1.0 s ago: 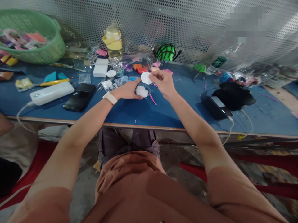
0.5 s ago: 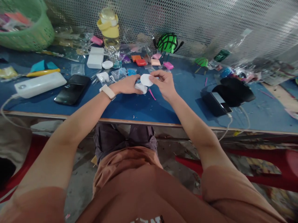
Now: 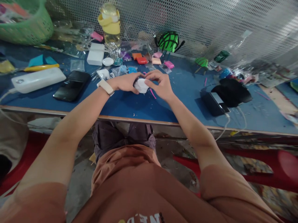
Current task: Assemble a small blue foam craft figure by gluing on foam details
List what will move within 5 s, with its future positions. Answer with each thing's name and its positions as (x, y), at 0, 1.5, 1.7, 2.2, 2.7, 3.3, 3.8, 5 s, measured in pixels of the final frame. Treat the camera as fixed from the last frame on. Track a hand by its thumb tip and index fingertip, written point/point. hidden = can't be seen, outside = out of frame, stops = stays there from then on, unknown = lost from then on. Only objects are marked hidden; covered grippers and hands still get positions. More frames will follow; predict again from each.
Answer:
blue foam dome with white filling: (141, 87) (142, 87) (142, 86) (142, 87) (142, 87) (142, 87) (143, 87) (153, 68)
left hand: (139, 95)/(146, 79) (142, 92)/(146, 82) (141, 93)/(148, 82) (145, 89)/(147, 83) (146, 84)/(147, 83) (145, 85)/(146, 82) (144, 84)/(148, 79) (153, 73)/(160, 60)
right hand: (143, 83)/(144, 81) (142, 84)/(146, 83) (141, 85)/(145, 83) (143, 83)/(147, 83) (142, 84)/(148, 82) (144, 82)/(146, 83) (146, 83)/(147, 77) (154, 75)/(153, 62)

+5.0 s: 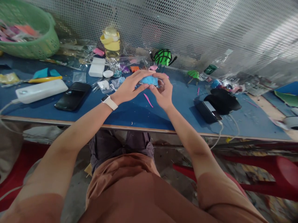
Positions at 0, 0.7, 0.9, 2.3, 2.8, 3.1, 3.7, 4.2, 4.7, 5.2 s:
white foam disc: hidden hidden hidden (152, 85) (151, 83) (151, 84) (150, 83) (148, 81) stops
left hand: (149, 85)/(156, 74) (150, 85)/(156, 73) (151, 85)/(155, 72) (148, 82)/(156, 73) (146, 84)/(147, 75) (147, 80)/(148, 78) (146, 80)/(145, 78) (147, 83)/(146, 67) (148, 85)/(150, 75) (149, 87)/(149, 77)

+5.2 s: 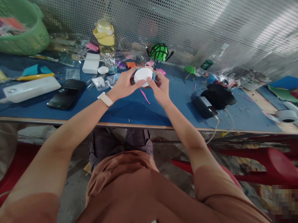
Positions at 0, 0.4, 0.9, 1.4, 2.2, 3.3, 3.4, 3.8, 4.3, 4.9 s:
white foam disc: (143, 76) (144, 76) (141, 79) (138, 78) (139, 88) (136, 93) hidden hidden hidden hidden
blue foam dome with white filling: (143, 77) (144, 77) (142, 78) (139, 80) (139, 86) (136, 89) (137, 91) (142, 100) stops
small clear plastic bag: (112, 79) (112, 79) (112, 79) (112, 79) (112, 79) (118, 79) (120, 78) (135, 78) (134, 74) (139, 75)
left hand: (146, 83)/(145, 72) (145, 82)/(145, 73) (147, 83)/(145, 73) (147, 80)/(142, 74) (145, 87)/(142, 81) (123, 85)/(117, 76) (126, 81)/(120, 75) (137, 74)/(131, 74) (136, 69)/(131, 71) (134, 66)/(131, 74)
right hand: (148, 79)/(145, 71) (150, 77)/(144, 71) (148, 78)/(141, 72) (150, 76)/(143, 71) (143, 82)/(142, 79) (138, 88)/(138, 83) (140, 87)/(139, 83) (141, 78)/(140, 77) (139, 76)/(139, 78) (141, 75)/(136, 76)

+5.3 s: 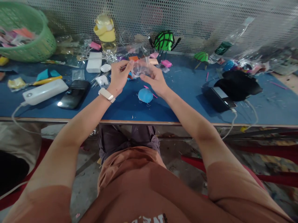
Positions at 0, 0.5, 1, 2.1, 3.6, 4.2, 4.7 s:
small clear plastic bag: (142, 68) (142, 69) (143, 62) (144, 68) (141, 73) (141, 75) (138, 73)
left hand: (134, 60)/(132, 71) (135, 60)/(137, 70) (137, 62)/(140, 62) (137, 61)/(138, 64) (144, 70)/(140, 71) (146, 71)/(141, 74) (141, 64)/(139, 67)
right hand: (139, 77)/(135, 68) (137, 85)/(134, 71) (138, 78)/(136, 61) (138, 79)/(136, 68) (130, 92)/(129, 68) stops

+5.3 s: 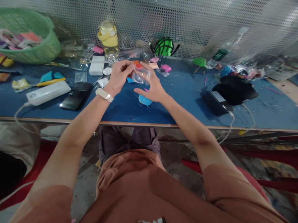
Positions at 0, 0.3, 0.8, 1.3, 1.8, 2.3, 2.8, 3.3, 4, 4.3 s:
right hand: (133, 92)/(131, 70) (133, 92)/(131, 76) (133, 93)/(130, 71) (134, 91)/(131, 77) (134, 93)/(130, 73) (134, 93)/(131, 72) (134, 95)/(128, 78) (133, 97)/(129, 78) (134, 97)/(128, 79) (135, 95)/(130, 77)

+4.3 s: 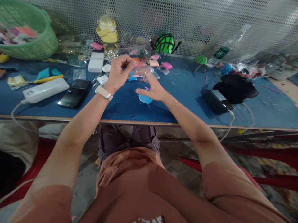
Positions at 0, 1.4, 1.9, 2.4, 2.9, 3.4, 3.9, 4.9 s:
right hand: (135, 93)/(130, 74) (134, 92)/(131, 72) (135, 92)/(130, 73) (135, 93)/(132, 73) (137, 93)/(132, 68) (139, 91)/(132, 71) (141, 88)/(133, 70) (141, 86)/(136, 66)

